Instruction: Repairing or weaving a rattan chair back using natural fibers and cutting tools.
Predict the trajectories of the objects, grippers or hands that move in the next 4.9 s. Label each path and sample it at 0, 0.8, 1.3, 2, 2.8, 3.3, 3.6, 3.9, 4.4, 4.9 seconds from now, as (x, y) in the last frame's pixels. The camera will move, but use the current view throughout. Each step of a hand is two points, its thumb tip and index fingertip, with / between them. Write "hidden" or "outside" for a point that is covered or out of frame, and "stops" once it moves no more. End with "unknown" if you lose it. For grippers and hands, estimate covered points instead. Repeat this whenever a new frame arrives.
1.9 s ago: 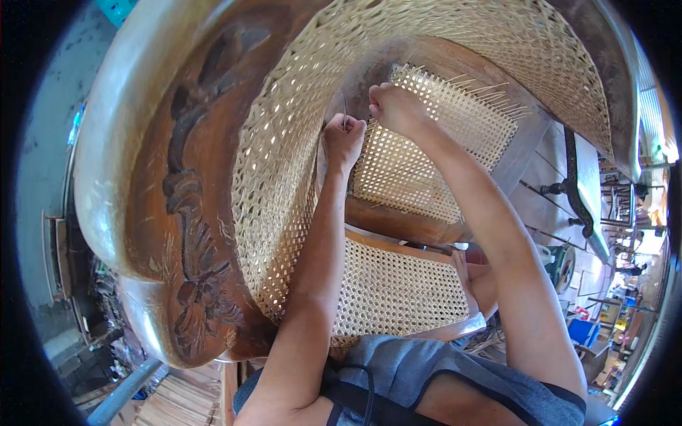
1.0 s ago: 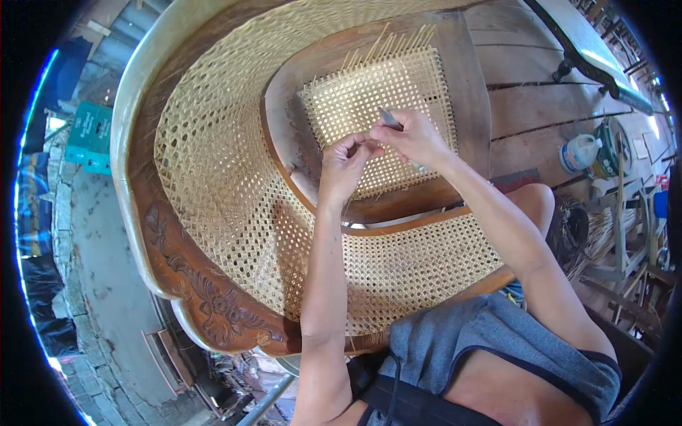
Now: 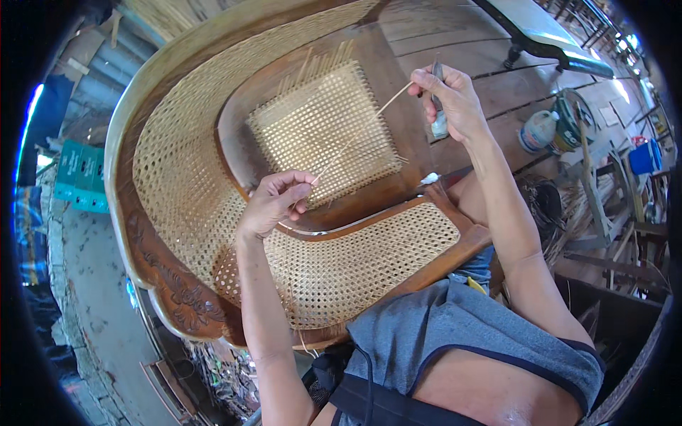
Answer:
small knife with pale blue wrapped handle: (438, 102) (500, 139) (569, 113) (499, 172) hidden hidden hidden hidden hidden (333, 172)
yellow-handled pliers: (476, 285) (476, 285) (476, 285) (476, 285) (476, 285) (511, 274) (515, 238) (515, 241) (473, 287) hidden
long thin rattan strand: (357, 136) (408, 140) (451, 165) (462, 162) (482, 162) (493, 188) (503, 206) (489, 204) (279, 157) (268, 147)
left hand: (310, 186)/(317, 179) (400, 153)/(406, 154) (433, 179)/(436, 178) (456, 168)/(456, 167) (476, 169)/(480, 164) (482, 189)/(486, 188) (499, 205)/(500, 204) (485, 202)/(484, 201) (278, 160)/(281, 156) (263, 148)/(263, 149)
right hand: (416, 74)/(415, 81) (482, 109)/(475, 108) (569, 79)/(560, 80) (484, 145)/(477, 144) (485, 276)/(484, 266) (499, 293)/(496, 271) (507, 253)/(502, 231) (505, 254)/(501, 250) (481, 296)/(477, 274) (316, 173)/(328, 172)

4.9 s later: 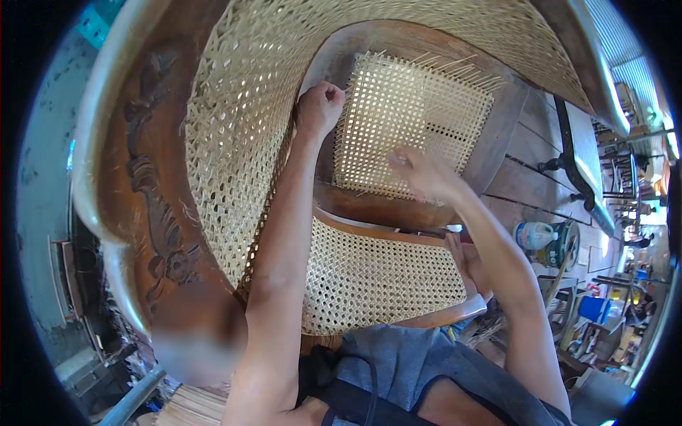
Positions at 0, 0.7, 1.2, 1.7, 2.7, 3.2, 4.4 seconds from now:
small knife with pale blue wrapped handle: (410, 176) (402, 103) (400, 106) (401, 107) (403, 110) (432, 122) (410, 105)
long thin rattan strand: (346, 93) (356, 91) (362, 86) (381, 70) (363, 82) (373, 90) (373, 78)
left hand: (342, 90)/(338, 90) (348, 91)/(346, 88) (352, 89)/(348, 87) (373, 75)/(368, 69) (355, 85)/(351, 87) (363, 89)/(359, 85) (368, 80)/(360, 79)
right hand: (396, 165)/(401, 169) (377, 91)/(384, 89) (372, 92)/(383, 105) (412, 66)/(423, 78) (381, 85)/(386, 89) (397, 84)/(408, 98) (384, 85)/(395, 94)

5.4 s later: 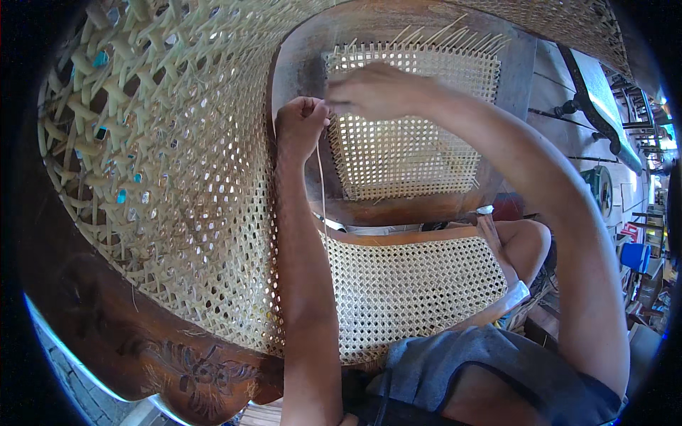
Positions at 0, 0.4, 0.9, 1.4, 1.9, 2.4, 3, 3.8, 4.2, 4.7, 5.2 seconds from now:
small knife with pale blue wrapped handle: (395, 53) (393, 35) (411, 37) (374, 67) hidden hidden hidden hidden hidden hidden hidden
long thin rattan strand: (321, 165) (326, 188) (378, 47) (348, 72) (352, 71) (365, 71) (368, 56) (372, 58) (388, 43) (366, 56) (389, 44)
left hand: (326, 104)/(324, 111) (336, 93)/(326, 94) (360, 58)/(357, 51) (341, 75)/(339, 75) (347, 73)/(342, 76) (352, 80)/(350, 77) (357, 64)/(357, 68) (356, 73)/(353, 67) (368, 51)/(370, 54) (363, 59)/(362, 68) (367, 63)/(366, 66)
right hand: (341, 95)/(343, 92) (372, 38)/(377, 37) (392, 38)/(394, 33) (390, 68)/(391, 65) (364, 71)/(362, 68) (382, 61)/(393, 59) (393, 59)/(398, 59) (385, 50)/(403, 50) (398, 47)/(409, 49) (378, 56)/(375, 49) (397, 35)/(414, 34)

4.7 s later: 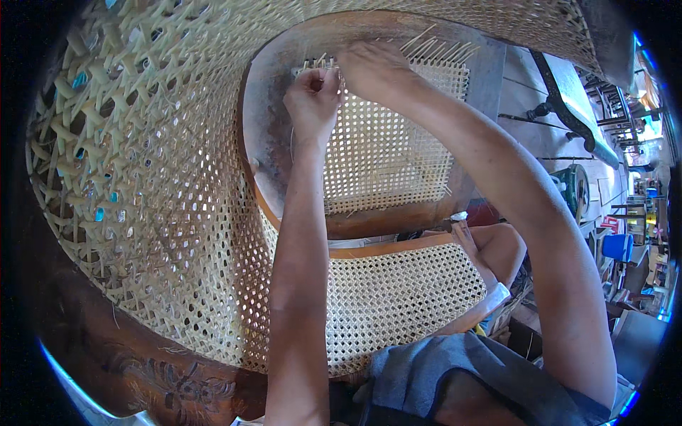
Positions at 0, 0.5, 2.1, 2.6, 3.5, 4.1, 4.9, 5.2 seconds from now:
small knife with pale blue wrapped handle: hidden hidden hidden (425, 41) (281, 123) (286, 119) (280, 127) (268, 133)
yellow-handled pliers: hidden hidden hidden hidden (493, 335) (356, 159) (489, 334) hidden
long thin rattan strand: (339, 70) (361, 58) (360, 60) (293, 174) (299, 111) (304, 114) (305, 111) (292, 116)
left hand: (335, 74)/(335, 82) (339, 77)/(339, 80) (344, 68)/(345, 71) (349, 83)/(342, 80) (292, 113)/(285, 127) (294, 121)/(292, 124) (296, 121)/(292, 125) (283, 121)/(285, 126)
right hand: (350, 71)/(347, 63) (370, 48)/(386, 47) (378, 64)/(378, 66) (401, 36)/(410, 49) (502, 348)/(494, 335) (334, 154)/(332, 146) (483, 343)/(485, 338) (477, 342)/(475, 335)

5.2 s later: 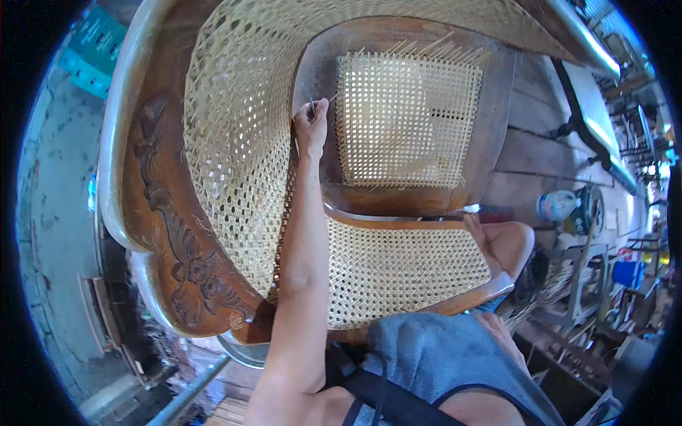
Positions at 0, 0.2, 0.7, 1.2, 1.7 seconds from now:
left hand: (326, 99)/(327, 105) (325, 98)/(324, 103) (339, 99)/(335, 107) (335, 109)/(330, 111) (339, 111)/(334, 108)
right hand: (475, 334)/(474, 327) (462, 272)/(461, 269) (346, 95)/(347, 92) (348, 97)/(349, 92) (341, 94)/(343, 86)

